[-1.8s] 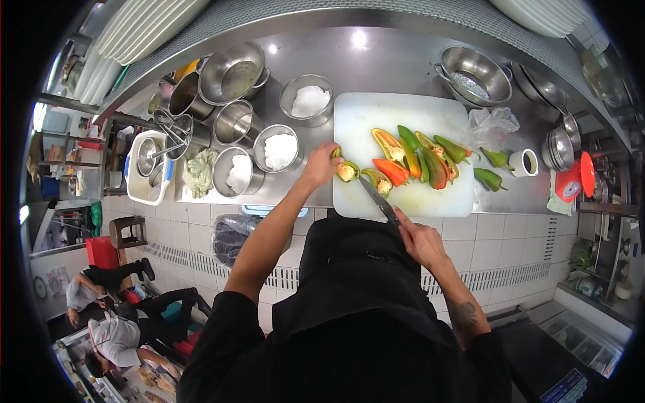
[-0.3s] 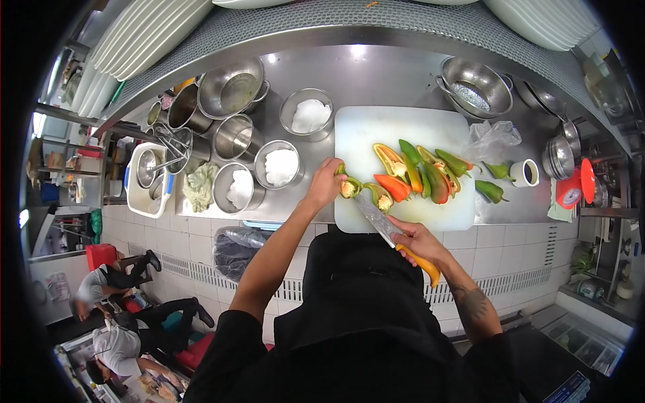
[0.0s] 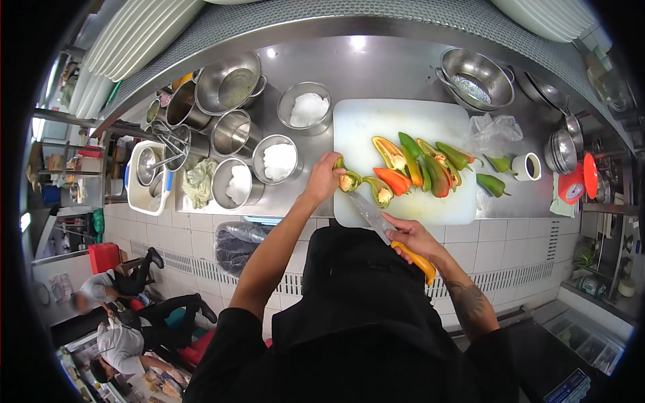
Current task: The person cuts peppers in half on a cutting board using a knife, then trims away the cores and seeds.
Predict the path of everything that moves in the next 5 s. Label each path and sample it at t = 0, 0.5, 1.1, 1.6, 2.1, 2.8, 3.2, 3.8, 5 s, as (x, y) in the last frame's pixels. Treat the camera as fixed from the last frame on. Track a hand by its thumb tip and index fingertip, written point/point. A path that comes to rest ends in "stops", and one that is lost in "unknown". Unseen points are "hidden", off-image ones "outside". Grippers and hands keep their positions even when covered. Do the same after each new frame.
yellow-handled knife: (387, 231) (389, 232) (398, 223) (390, 229) (389, 232) (387, 238) (388, 238) (389, 238) (404, 238)
left hand: (343, 171)/(341, 160) (338, 178)/(330, 173) (341, 187)/(344, 176) (341, 181)/(340, 176) (342, 179)/(340, 175) (348, 178)/(346, 172) (354, 186)/(359, 180) (319, 210)/(321, 204) (344, 182)/(339, 176)
right hand: (388, 234)/(380, 217) (390, 236)/(384, 218) (405, 229)/(394, 209) (393, 235)/(388, 213) (391, 236)/(387, 217) (390, 240)/(382, 221) (391, 241)/(381, 222) (390, 241)/(383, 221) (411, 254)/(410, 231)

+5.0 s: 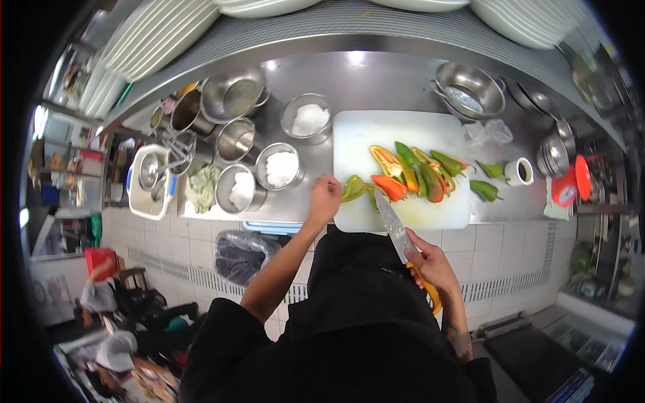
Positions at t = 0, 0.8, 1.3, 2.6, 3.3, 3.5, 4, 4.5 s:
yellow-handled knife: (401, 240) (430, 252) (438, 255) (399, 233) (397, 225) (394, 224) (390, 221) (396, 222)
green pepper half: (354, 188) (355, 194) (358, 160) (381, 131) stops
green-orange pepper half: (374, 195) (374, 195) (374, 195) (350, 194) (355, 189) (353, 187) (347, 185) (352, 184)
left hand: (343, 189)/(338, 183) (355, 206)/(348, 195) (350, 164)/(356, 152) (349, 187)/(342, 180) (353, 181)/(348, 176) (350, 178)/(345, 173) (341, 178)/(338, 175) (350, 176)/(344, 173)
right hand: (408, 254)/(406, 233) (433, 262)/(436, 242) (441, 268)/(444, 248) (412, 247)/(405, 224) (411, 239)/(403, 218) (408, 238)/(401, 216) (400, 232)/(393, 210) (407, 236)/(401, 215)

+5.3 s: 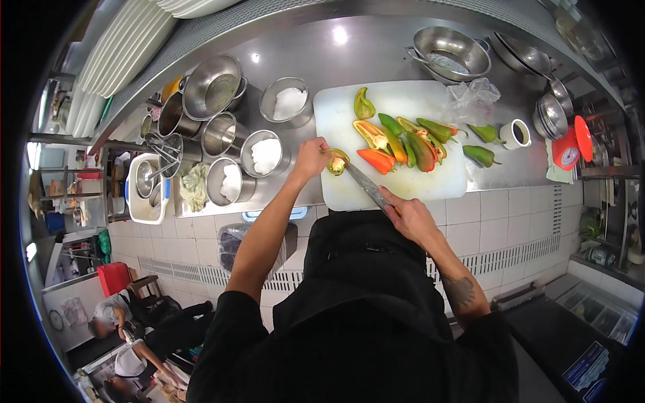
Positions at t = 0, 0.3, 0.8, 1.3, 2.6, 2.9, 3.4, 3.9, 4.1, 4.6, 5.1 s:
yellow-handled knife: (381, 199) (380, 203) (379, 207) (371, 215) (402, 220) (406, 227) (433, 225) (421, 222) (416, 221) (416, 216) (409, 220)
green pepper half: (363, 105) (363, 105) (363, 105) (363, 105) (371, 101) (361, 90) (346, 74) stops
green-orange pepper half: (338, 162) (337, 162) (336, 161) (333, 161) (378, 106) (348, 66) (361, 51) stops
red pepper half: (376, 161) (376, 161) (376, 161) (376, 161) (376, 161) (376, 161) (379, 162) (361, 171) (358, 173) (366, 176) (360, 174)
left hand: (333, 154)/(326, 152) (329, 155)/(325, 152) (328, 156)/(323, 155) (324, 158)/(319, 157) (372, 101)/(369, 99) (348, 65)/(341, 64) (379, 151)/(360, 157) (356, 165)/(356, 156) (355, 167)/(354, 160) (366, 167)/(361, 159) (360, 165)/(354, 159)
right hand: (390, 209)/(383, 188) (384, 212)/(378, 191) (379, 210)/(373, 192) (377, 221)/(369, 202) (406, 227)/(402, 207) (408, 232)/(405, 211) (438, 236)/(437, 216) (429, 234)/(425, 211) (425, 234)/(420, 211) (430, 231)/(421, 208) (418, 232)/(412, 209)

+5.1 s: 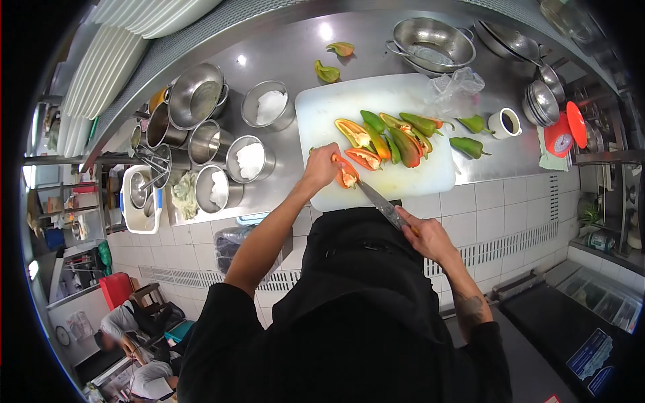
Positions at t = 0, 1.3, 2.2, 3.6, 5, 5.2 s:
yellow-handled knife: (395, 218) (392, 213) (388, 217) (403, 221) (401, 222) (409, 225)
red pepper half: (345, 173) (341, 179) (346, 171) (348, 179) (328, 79) (328, 79)
left hand: (344, 165)/(337, 159) (333, 182)/(323, 188) (352, 169)/(343, 162) (336, 187)/(329, 178) (320, 89)/(316, 90) (348, 154)/(342, 144)
right hand: (405, 229)/(397, 206) (395, 217)/(387, 199) (392, 222)/(383, 204) (410, 232)/(405, 209) (410, 238)/(406, 214) (417, 244)/(414, 220)

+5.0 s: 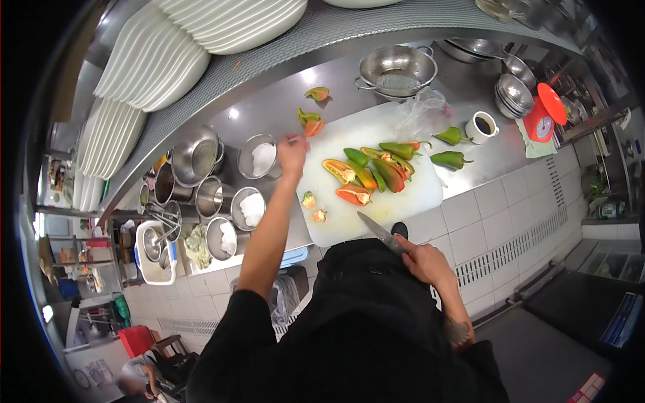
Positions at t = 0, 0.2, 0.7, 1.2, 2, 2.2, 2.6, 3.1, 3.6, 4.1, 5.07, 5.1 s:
yellow-handled knife: (395, 244) (403, 245) (406, 241) (402, 232) (394, 232) (391, 235) (389, 237) (391, 231) (390, 235) stops
red pepper half: (354, 194) (354, 194) (342, 202) (349, 198) (347, 198) stops
left hand: (303, 136)/(300, 137) (338, 191)/(331, 183) (331, 202)/(330, 197) (336, 191)/(337, 189) (336, 191)/(338, 186) (335, 194)/(336, 189) (334, 193)/(335, 188) (334, 193)/(335, 189) (335, 195)/(335, 189) (334, 195)/(334, 189) (355, 202)/(344, 191) (355, 202)/(343, 190)
right hand: (406, 257)/(398, 236) (414, 261)/(407, 240) (418, 255)/(410, 231) (414, 242)/(402, 220) (406, 242)/(397, 221) (400, 245)/(392, 223) (396, 245)/(390, 225) (402, 244)/(396, 221) (397, 245)/(392, 225) (394, 247)/(388, 227) (388, 243)/(382, 223) (388, 242)/(382, 223)

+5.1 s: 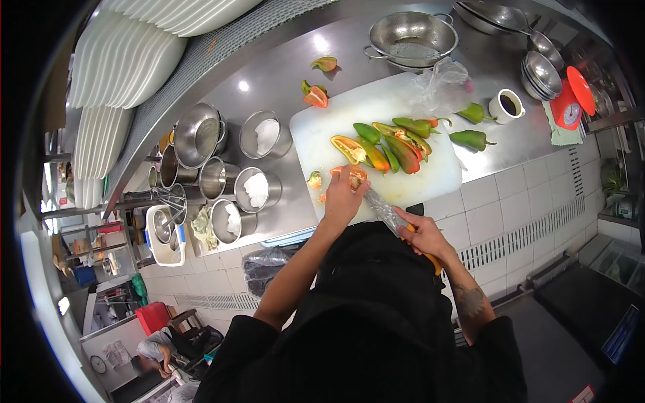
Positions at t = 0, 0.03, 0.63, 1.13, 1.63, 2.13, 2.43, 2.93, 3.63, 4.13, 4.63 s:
yellow-handled knife: (396, 223) (396, 222) (398, 219) (417, 227) (413, 226) (380, 205) (376, 215) (375, 207) (377, 222) (371, 198) (400, 203)
red pepper half: (352, 177) (352, 177) (348, 177) (341, 173) (339, 173) (330, 189) (328, 185) (340, 205) (327, 199) (352, 216) (337, 196)
red pepper core: (355, 181) (355, 181) (334, 174) (316, 168) stops
left hand: (365, 183)/(352, 171) (365, 184)/(351, 170) (322, 171)/(319, 160) (339, 187)/(338, 181) (337, 184)/(334, 183) (328, 196)/(330, 185) (324, 197)/(330, 196) (334, 213)/(341, 208) (322, 208)/(330, 207) (347, 223)/(356, 222) (336, 200)/(331, 190)
right hand: (399, 230)/(394, 208) (399, 230)/(394, 207) (405, 229)/(398, 208) (424, 240)/(421, 215) (420, 241)/(418, 216) (397, 232)/(384, 208) (397, 237)/(380, 219) (396, 230)/(381, 211) (400, 246)/(385, 227) (387, 223)/(377, 199) (411, 225)/(410, 200)

